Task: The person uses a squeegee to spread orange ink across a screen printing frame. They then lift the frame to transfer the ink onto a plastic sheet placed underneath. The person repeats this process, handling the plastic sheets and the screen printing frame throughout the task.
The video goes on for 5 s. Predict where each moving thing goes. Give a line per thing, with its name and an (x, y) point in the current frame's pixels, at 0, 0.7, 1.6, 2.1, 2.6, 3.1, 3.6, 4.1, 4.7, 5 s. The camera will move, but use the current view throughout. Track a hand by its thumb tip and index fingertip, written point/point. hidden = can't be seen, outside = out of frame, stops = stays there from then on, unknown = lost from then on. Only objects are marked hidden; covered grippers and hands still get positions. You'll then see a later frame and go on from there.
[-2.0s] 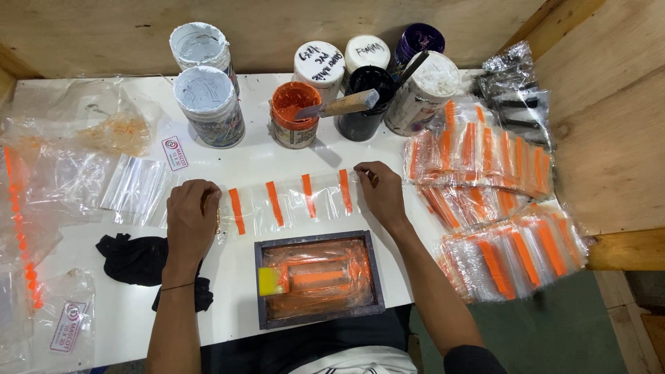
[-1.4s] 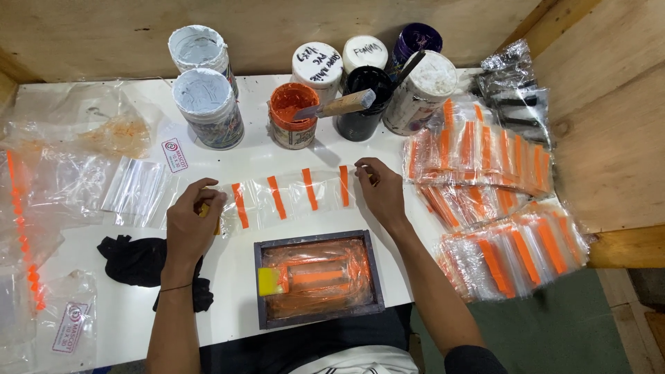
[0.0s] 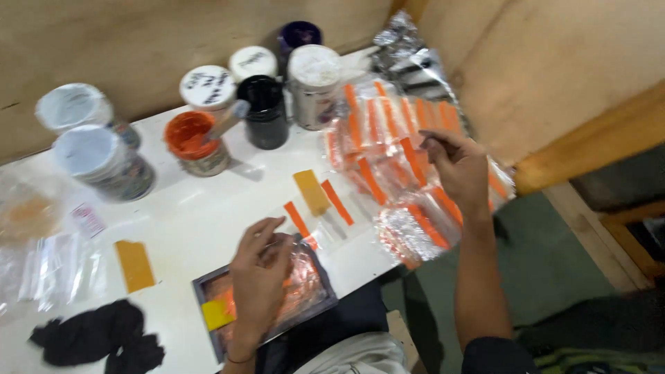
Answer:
clear plastic sheet with four orange stripes: (359, 192) (463, 188) (450, 189) (445, 191) (442, 192) (420, 191) stops
blank clear plastic sheet: (42, 270) (42, 270) (42, 270) (42, 270) (42, 270) (42, 270) (42, 270) (42, 270) outside outside
left hand: (290, 242)/(284, 219) (413, 232)/(409, 215) (409, 229)/(405, 211) (410, 231)/(406, 212) (397, 246)/(397, 224) (308, 248)/(311, 236) (113, 220)/(115, 210) (68, 240)/(69, 231) (62, 251)/(56, 242) (30, 264)/(27, 256)
right hand: (429, 141)/(421, 134) (546, 123)/(532, 117) (514, 134)/(501, 128) (488, 148)/(481, 139) (489, 154)/(475, 161) (415, 154)/(411, 139) (188, 223)/(177, 217) (118, 220)/(115, 208) (91, 240)/(93, 232) (90, 249)/(81, 234)

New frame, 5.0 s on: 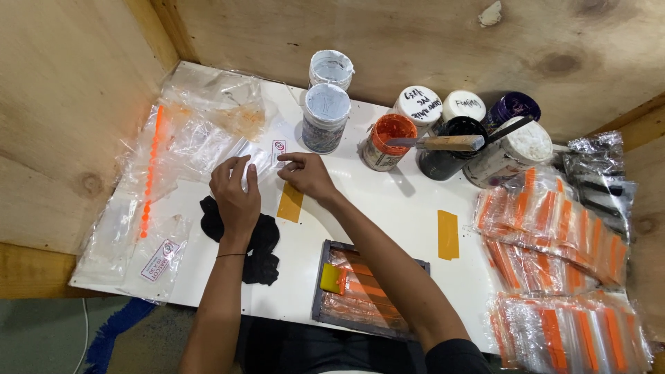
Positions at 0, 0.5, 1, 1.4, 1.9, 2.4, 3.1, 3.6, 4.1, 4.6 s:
blank clear plastic sheet: (226, 153) (260, 179) (330, 200) (362, 207) (370, 208) (368, 204) (378, 201) (376, 206) stops
left hand: (250, 166)/(250, 158) (236, 172)/(239, 166) (262, 180)/(264, 176) (323, 207)/(314, 189) (318, 202)/(318, 194) (294, 185)/(291, 183) (309, 202)/(310, 193) (305, 207)/(308, 198) (304, 207)/(306, 196) (301, 210)/(303, 201)
right hand: (279, 177)/(277, 163) (317, 183)/(312, 174) (387, 199)/(378, 187) (408, 204)/(402, 196) (410, 204)/(405, 197) (422, 210)/(413, 198) (430, 220)/(432, 199) (426, 226)/(430, 205) stops

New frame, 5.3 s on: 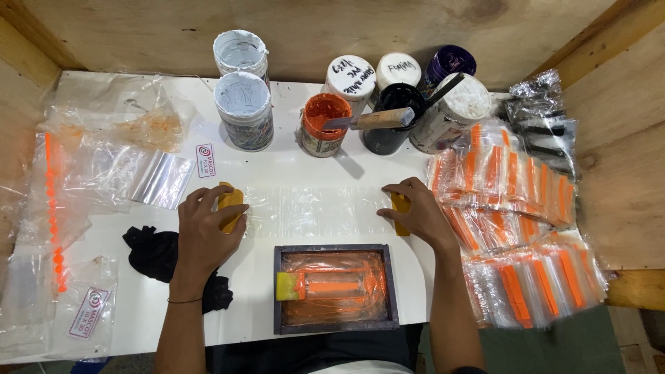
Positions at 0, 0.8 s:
left hand: (245, 216)/(245, 207) (234, 205)/(236, 200)
right hand: (385, 215)/(386, 190) (325, 260)/(320, 248)

